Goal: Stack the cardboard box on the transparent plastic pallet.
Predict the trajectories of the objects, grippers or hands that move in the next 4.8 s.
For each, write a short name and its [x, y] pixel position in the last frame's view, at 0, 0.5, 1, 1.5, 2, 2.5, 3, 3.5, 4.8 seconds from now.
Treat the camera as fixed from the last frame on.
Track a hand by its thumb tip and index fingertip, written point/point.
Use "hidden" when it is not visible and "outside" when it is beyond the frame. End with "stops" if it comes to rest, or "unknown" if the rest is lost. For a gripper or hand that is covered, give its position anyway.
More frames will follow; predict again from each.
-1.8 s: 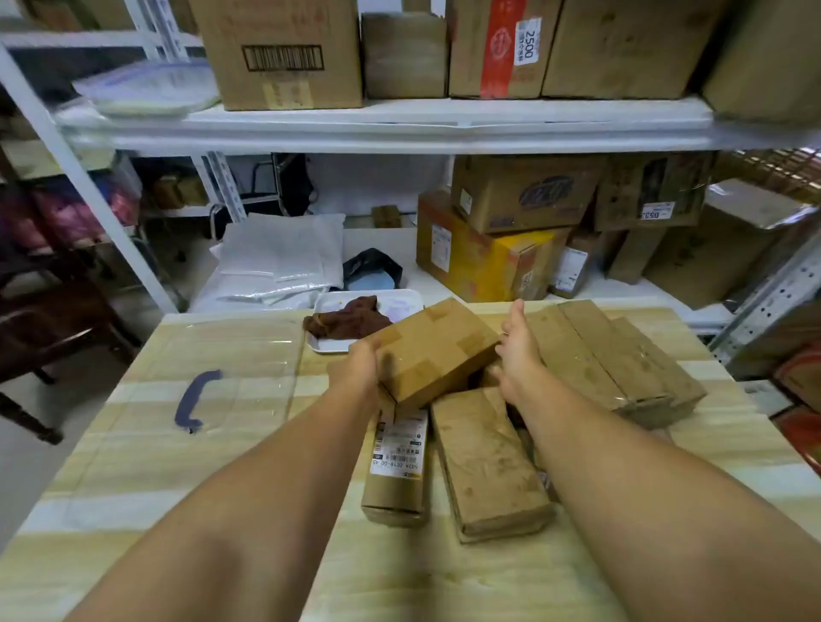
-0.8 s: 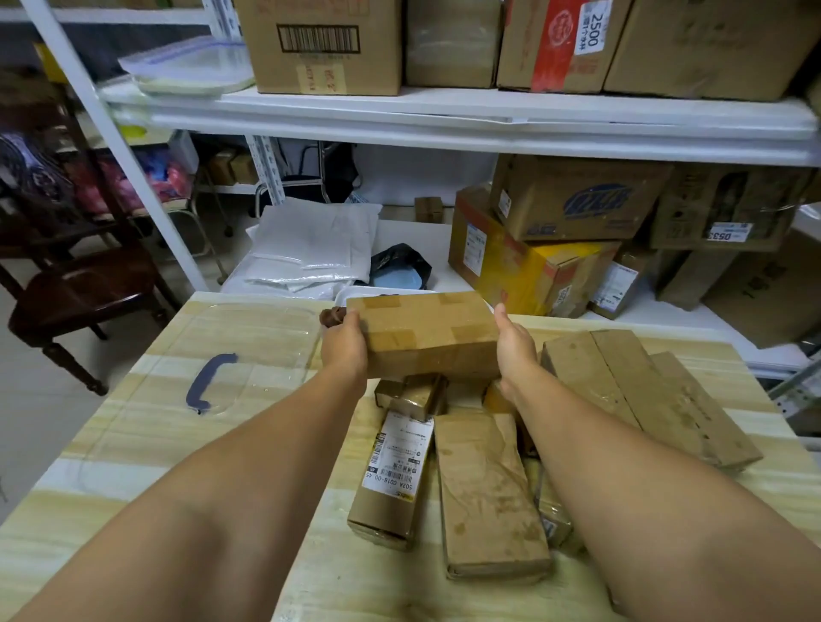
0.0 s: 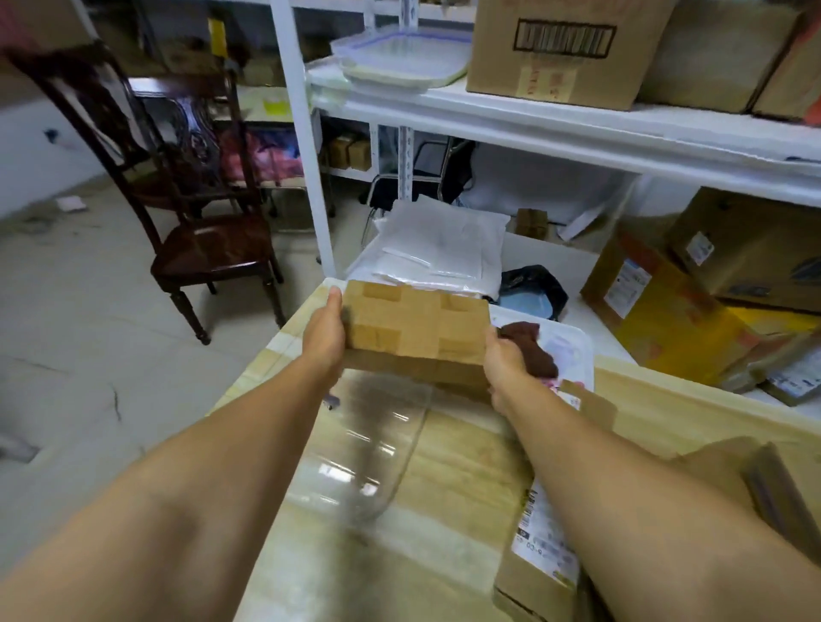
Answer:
flat cardboard box with brown tape patches: [417, 332] [357, 307] stops
cardboard box with clear-taped center seam: [789, 494] [789, 494] [789, 494] [789, 494] [789, 494] [789, 494] outside outside [425, 341]
left hand: [333, 283]/[347, 304] [297, 271]/[318, 300] [313, 276]/[329, 291] [363, 274]/[345, 273] [534, 342]/[524, 348] [799, 446]/[761, 419] outside/[815, 437] outside/[797, 436] [362, 285]/[367, 299]
right hand: [492, 325]/[479, 345] [419, 310]/[419, 322] [417, 310]/[418, 329] [435, 298]/[438, 317] [573, 349]/[555, 365] outside outside outside [493, 346]/[492, 348]

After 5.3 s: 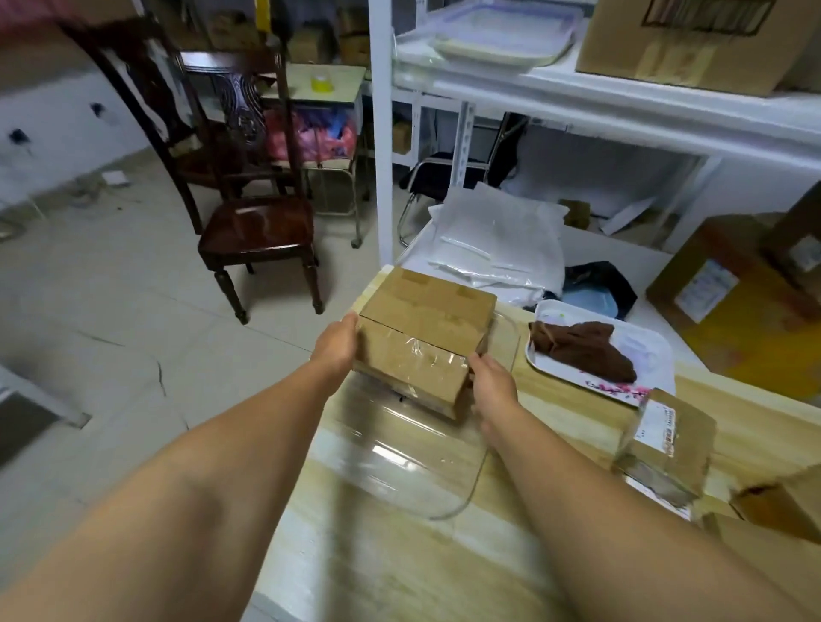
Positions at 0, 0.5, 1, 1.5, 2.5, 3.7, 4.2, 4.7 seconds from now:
worn plain cardboard box: [770, 554] [770, 554] [770, 554] [770, 554] outside [789, 621] [820, 544] [666, 381]
left hand: [349, 309]/[360, 327] [350, 317]/[349, 333] [362, 328]/[346, 325] [504, 324]/[499, 306] [780, 575]/[747, 567] [760, 534]/[769, 538] [784, 465]/[797, 518] [618, 327]/[630, 362]
right hand: [473, 353]/[476, 354] [457, 357]/[451, 359] [472, 352]/[456, 362] [578, 372]/[561, 379] outside [809, 588]/outside outside [730, 364]/[699, 388]

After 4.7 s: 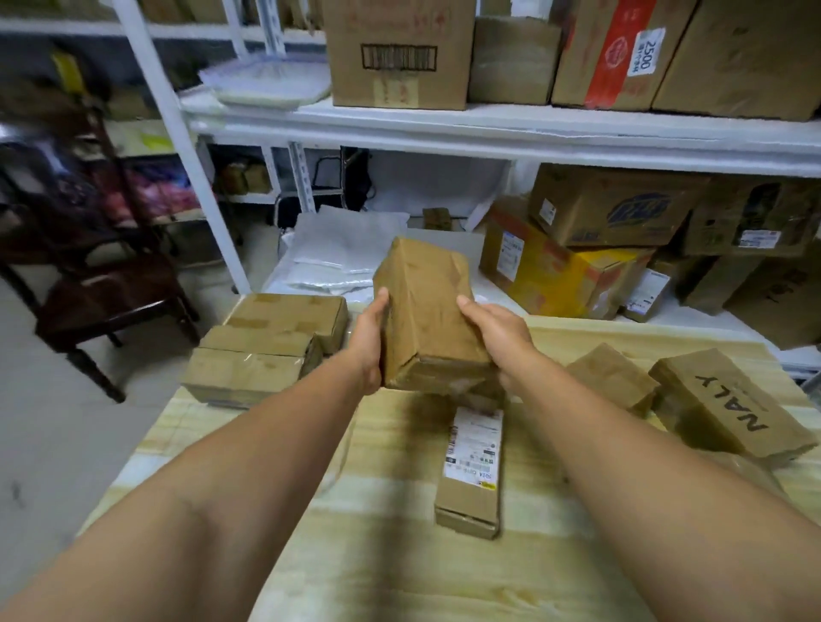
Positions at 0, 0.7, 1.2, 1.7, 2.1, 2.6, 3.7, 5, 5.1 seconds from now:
worn plain cardboard box: [431, 318] [293, 272] [295, 271] [279, 275] [277, 293] [275, 293] [282, 279] stops
left hand: [389, 287]/[417, 314] [250, 263]/[280, 271] [232, 249]/[250, 262] [210, 248]/[238, 268] [199, 259]/[229, 289] [200, 251]/[217, 289] [569, 264]/[556, 287] [709, 322]/[670, 346] [711, 318]/[675, 346]
right hand: [452, 292]/[451, 316] [334, 263]/[320, 280] [324, 259]/[336, 271] [314, 235]/[319, 266] [319, 252]/[304, 275] [317, 257]/[307, 279] [641, 281]/[619, 312] outside/[773, 439] outside/[773, 430]

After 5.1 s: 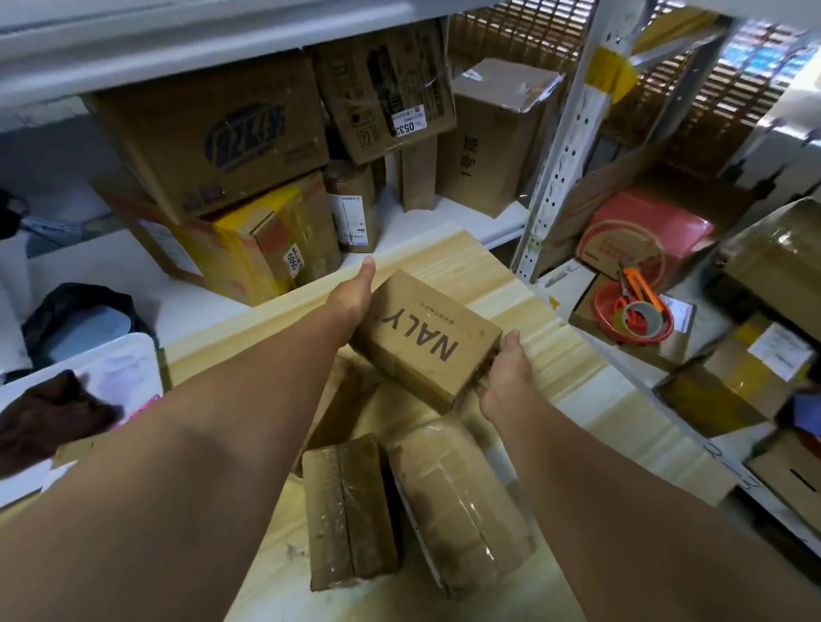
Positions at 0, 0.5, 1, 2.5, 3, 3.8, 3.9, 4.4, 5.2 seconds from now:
NALY cardboard box: [423, 340] [380, 293] [171, 321] outside outside outside stops
small box with orange tape: [336, 404] [336, 404] [336, 404] [336, 404] [336, 404] [336, 404] [336, 404] [336, 404] [314, 397]
left hand: [370, 251]/[369, 290] [311, 220]/[327, 254] outside/[79, 286] outside outside unknown
right hand: [508, 330]/[475, 341] [465, 268]/[433, 280] [268, 254]/[253, 280] outside outside outside outside [34, 416]/[87, 429] [319, 332]/[321, 357]

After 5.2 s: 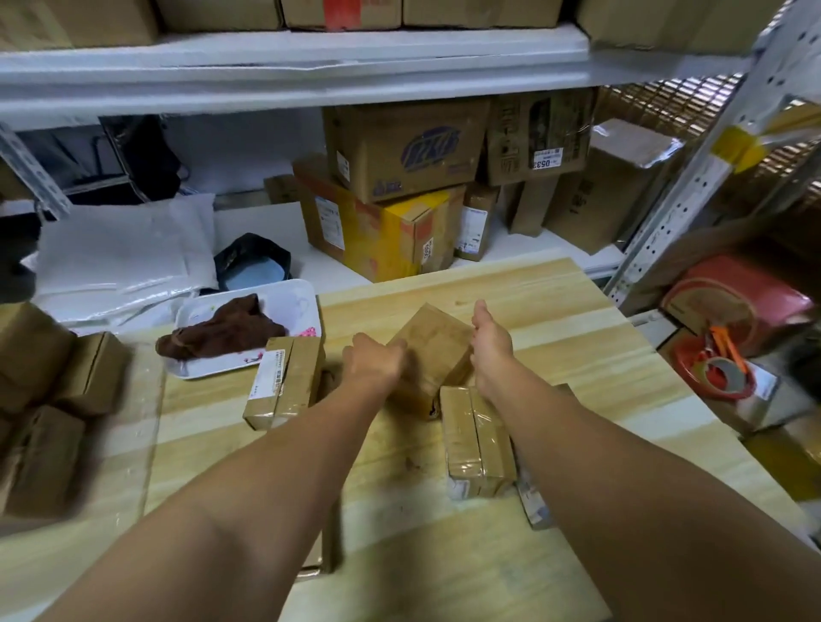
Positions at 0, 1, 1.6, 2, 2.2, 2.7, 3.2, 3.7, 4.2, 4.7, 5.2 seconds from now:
small box with orange tape: [430, 359] [422, 336] [344, 300] [238, 331] [199, 354] [153, 432] [133, 458] [30, 541] outside outside outside
left hand: [398, 337]/[365, 341] [397, 311]/[370, 335] [259, 276]/[274, 306] [56, 324]/[136, 340] outside/[84, 363] outside/[4, 475] outside outside outside outside outside
right hand: [474, 299]/[459, 322] [448, 304]/[448, 306] [353, 290]/[362, 281] [213, 327]/[244, 327] [149, 350]/[197, 354] [65, 410]/[175, 393] [42, 436]/[115, 424] outside outside outside outside

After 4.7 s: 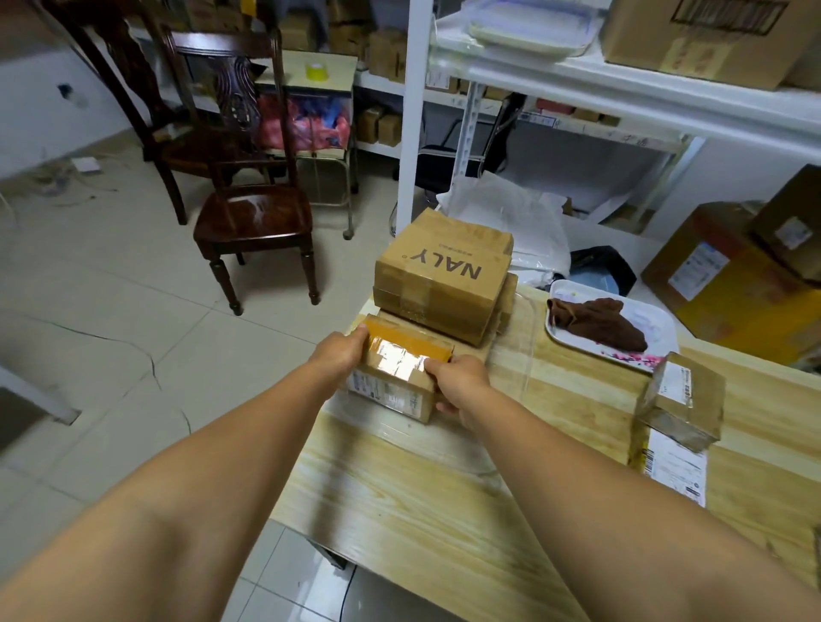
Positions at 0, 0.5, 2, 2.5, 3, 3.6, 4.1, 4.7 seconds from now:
small box with orange tape: [398, 368] [397, 369] hidden hidden hidden [394, 352] stops
tape-wrapped box with blue-marked label: outside outside outside outside outside [709, 341] [577, 331] [549, 311]
left hand: [363, 321]/[356, 346] [442, 318]/[434, 317] outside outside outside [650, 323]/[643, 319] [548, 341]/[534, 344] [534, 334]/[532, 346]
right hand: [426, 361]/[428, 369] [482, 359]/[486, 365] outside outside outside [734, 333]/[757, 343] [599, 316]/[617, 314] [559, 306]/[587, 289]

